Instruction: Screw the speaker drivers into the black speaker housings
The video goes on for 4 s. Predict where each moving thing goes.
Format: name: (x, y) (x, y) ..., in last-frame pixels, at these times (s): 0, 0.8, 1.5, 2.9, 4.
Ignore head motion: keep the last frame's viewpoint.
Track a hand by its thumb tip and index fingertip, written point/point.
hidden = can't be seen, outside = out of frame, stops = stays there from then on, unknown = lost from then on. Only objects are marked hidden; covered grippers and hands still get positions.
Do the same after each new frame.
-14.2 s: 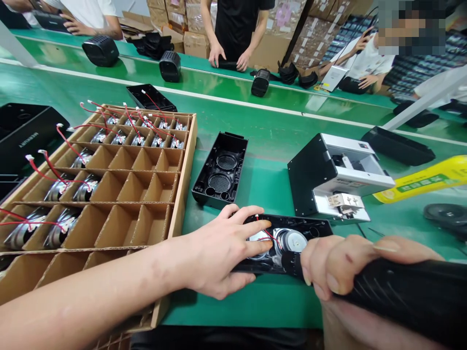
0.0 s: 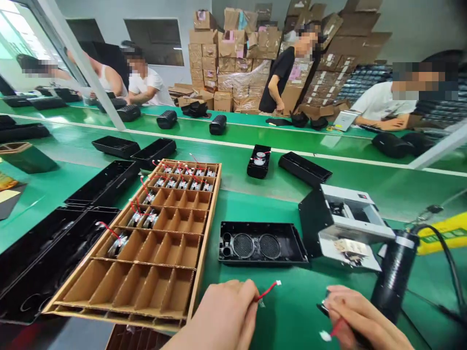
silver speaker driver with red wire: (252, 303) (248, 301) (241, 239) (247, 242) (247, 243)
silver speaker driver with red wire: (332, 311) (299, 335) (315, 269) (272, 243) (272, 241)
left hand: (247, 304)/(253, 311) (244, 315)/(254, 290) (236, 245)/(245, 232) (248, 251)/(250, 240) (246, 252)/(250, 242)
right hand: (334, 308)/(328, 312) outside (318, 274)/(305, 254) (276, 249)/(268, 235) (276, 245)/(269, 235)

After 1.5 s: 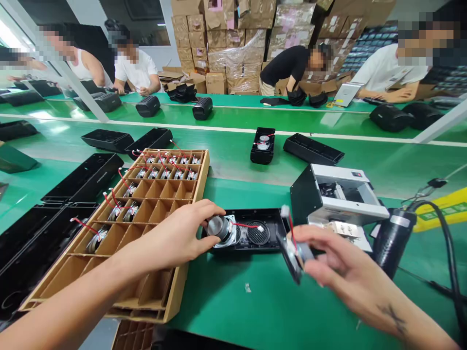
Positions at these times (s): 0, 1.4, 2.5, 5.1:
silver speaker driver with red wire: (220, 228) (232, 230) (232, 230) hidden
silver speaker driver with red wire: (296, 256) (258, 229) (258, 227) (261, 230)
left hand: (215, 234)/(225, 220) (233, 239)/(235, 228) (231, 240)/(235, 230) (257, 238)/(263, 222)
right hand: (298, 261)/(287, 241) (263, 235)/(254, 222) (262, 231)/(255, 222) unknown

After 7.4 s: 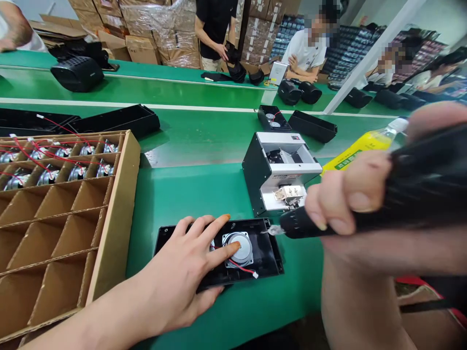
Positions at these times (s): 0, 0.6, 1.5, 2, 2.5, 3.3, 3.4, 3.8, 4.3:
black electric screwdriver: (387, 190) (334, 158) (305, 170) (303, 179) outside (361, 187) (340, 195) (270, 182) (257, 185)
black speaker housing: (217, 253) (218, 252) (218, 253) (218, 254) (218, 252) (222, 260) (225, 259) stops
left hand: (215, 281)/(240, 247) (210, 276)/(243, 245) (206, 274)/(242, 242) (205, 278)/(242, 243) (206, 274)/(237, 244) (198, 300)/(237, 264) (205, 299)/(236, 262) stops

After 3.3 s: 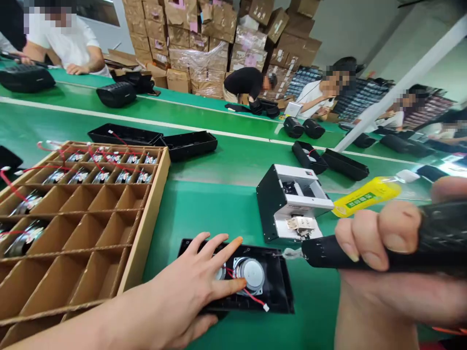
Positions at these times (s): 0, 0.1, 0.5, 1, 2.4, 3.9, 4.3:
black electric screwdriver: (367, 227) (351, 231) (296, 212) (285, 212) hidden (426, 235) hidden
left hand: (208, 315)/(249, 284) (216, 315)/(249, 282) (217, 315)/(246, 281) (218, 316)/(246, 280) (200, 310)/(217, 266) (182, 295)/(227, 270) (184, 305)/(226, 270)

